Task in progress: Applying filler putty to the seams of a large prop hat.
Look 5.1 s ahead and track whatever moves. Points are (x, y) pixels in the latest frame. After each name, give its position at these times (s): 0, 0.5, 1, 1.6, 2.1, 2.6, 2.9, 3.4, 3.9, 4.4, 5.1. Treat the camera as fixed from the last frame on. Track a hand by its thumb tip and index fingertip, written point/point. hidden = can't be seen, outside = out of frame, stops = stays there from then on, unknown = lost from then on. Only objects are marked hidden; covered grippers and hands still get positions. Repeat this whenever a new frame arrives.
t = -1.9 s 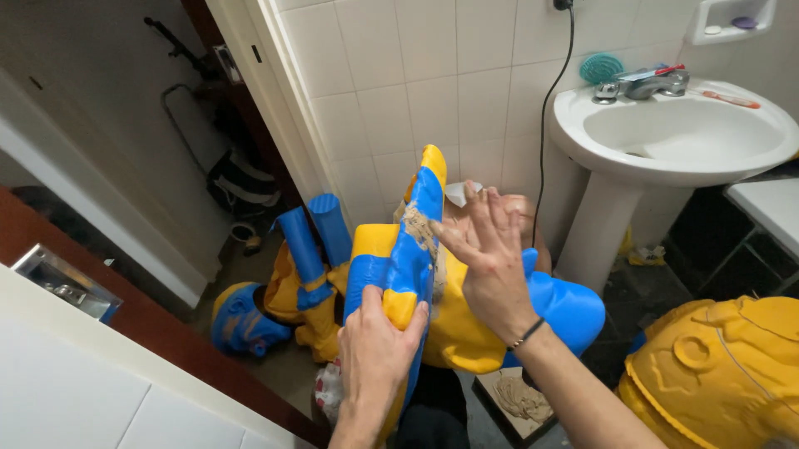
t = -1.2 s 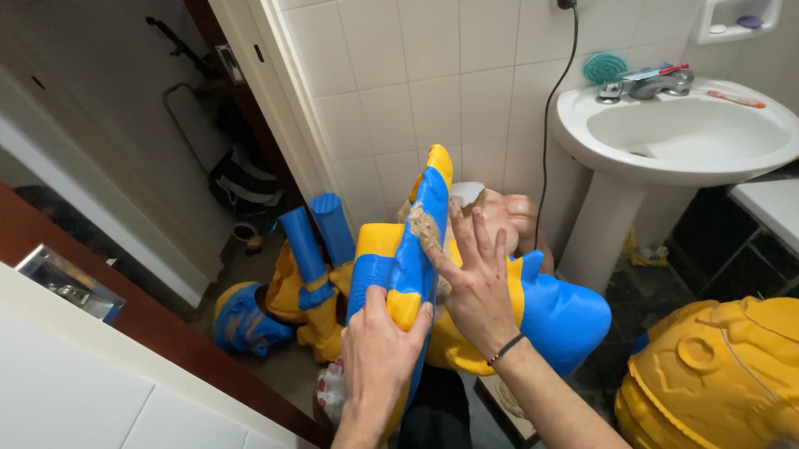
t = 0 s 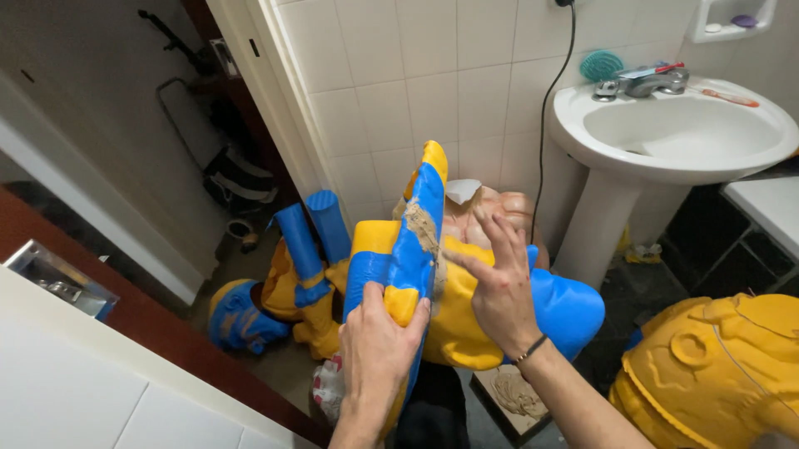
large yellow and blue prop hat with attached head: (404, 277) (402, 278) (406, 276) (406, 280) (412, 279) (410, 280) (411, 280) (414, 282) stops
right hand: (478, 275)/(447, 256) (433, 251)/(400, 223) (453, 234)/(416, 196) (478, 298)/(441, 265) (467, 319)/(440, 277) (460, 304)/(432, 261) (462, 317)/(438, 289) (463, 327)/(435, 288) (467, 311)/(452, 272) (475, 329)/(447, 299) (472, 295)/(447, 269)

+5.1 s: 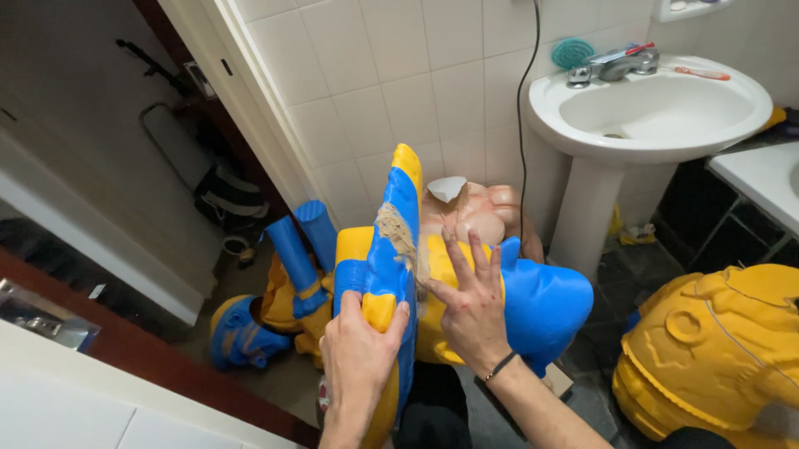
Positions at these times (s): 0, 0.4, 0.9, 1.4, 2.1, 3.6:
large yellow and blue prop hat with attached head: (390, 284) (390, 280) (374, 285) (357, 289) (399, 281) (350, 256)
left hand: (403, 304)/(365, 304) (406, 304)/(368, 304) (405, 331)/(369, 322) (403, 340)/(367, 335) (464, 368)/(435, 354) (331, 143)/(280, 98)
right hand: (444, 292)/(416, 269) (446, 288)/(419, 265) (439, 227)/(385, 220) (432, 195)/(393, 177) (443, 176)/(434, 129) (387, 113)/(333, 33)

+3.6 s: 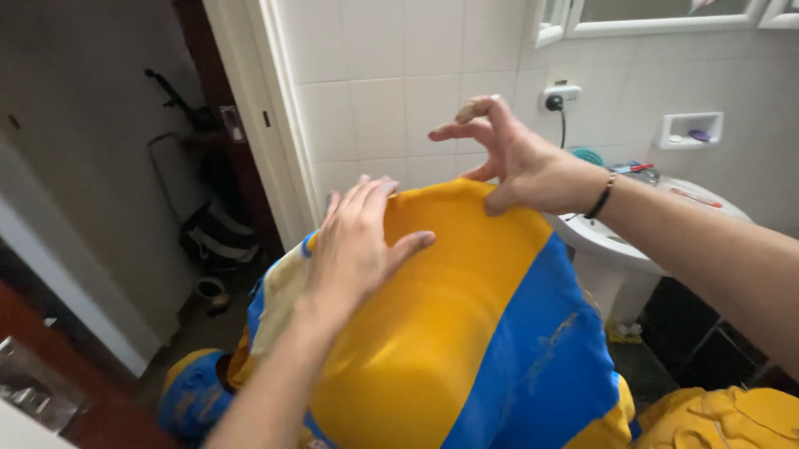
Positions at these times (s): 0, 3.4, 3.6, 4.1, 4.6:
large yellow and blue prop hat with attached head: (431, 343) (423, 292) (430, 284) (448, 301) (441, 304)
left hand: (429, 222)/(381, 169) (430, 224)/(415, 217) (422, 209)/(401, 201) (448, 189)/(416, 185) (450, 185)/(416, 181)
right hand: (489, 202)/(456, 124) outside (586, 398)/(585, 369) (573, 272)/(553, 251) (546, 299)/(532, 249)

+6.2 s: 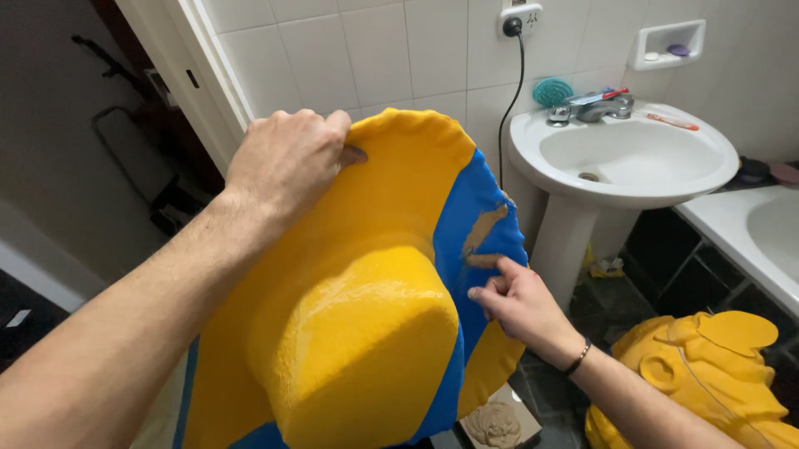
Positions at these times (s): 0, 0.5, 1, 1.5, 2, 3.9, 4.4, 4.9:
large yellow and blue prop hat with attached head: (360, 306) (365, 300) (364, 300) (365, 299) (359, 301) hidden hidden (397, 227)
right hand: (471, 294)/(470, 277) (543, 233)/(526, 256) (494, 272)/(474, 247) (494, 283)/(484, 242) (473, 314)/(461, 269) (521, 429)/(521, 419) (513, 441)/(517, 434) (535, 380)/(531, 363)

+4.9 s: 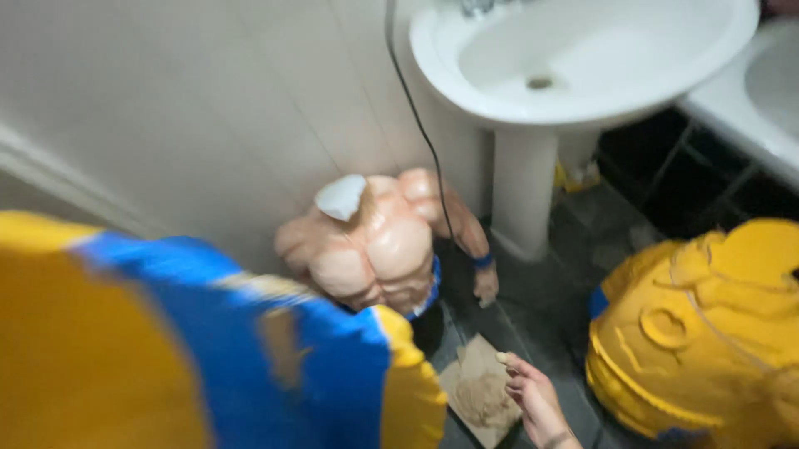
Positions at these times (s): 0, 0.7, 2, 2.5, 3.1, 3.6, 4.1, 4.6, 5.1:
large yellow and blue prop hat with attached head: (162, 355) outside outside outside outside outside outside outside outside
left hand: (117, 267)/(77, 260) outside outside outside outside outside outside outside outside
right hand: (510, 382)/(502, 360) (363, 445)/(295, 368) outside/(329, 389) outside/(279, 362) (421, 440)/(316, 364) outside/(297, 412) outside/(291, 372) outside/(345, 421) outside

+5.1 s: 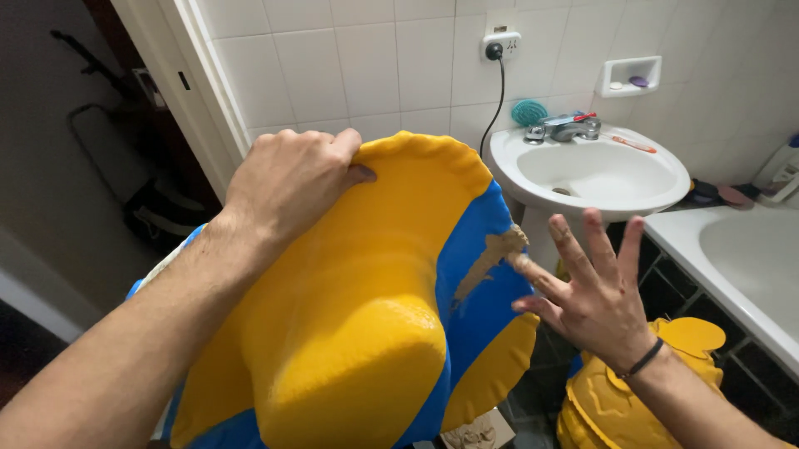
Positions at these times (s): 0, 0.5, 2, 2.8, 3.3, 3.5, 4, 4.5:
large yellow and blue prop hat with attached head: (357, 319) (353, 314) (346, 306) stops
left hand: (373, 176)/(334, 162) (366, 172)/(325, 158) (359, 167)/(319, 157) (357, 163)/(316, 155) stops
right hand: (513, 315)/(506, 265) (484, 333)/(478, 282) (451, 342)/(451, 292) (465, 345)/(455, 301) (451, 356)/(441, 301) (464, 362)/(447, 304) (472, 340)/(450, 292) (468, 352)/(445, 301)

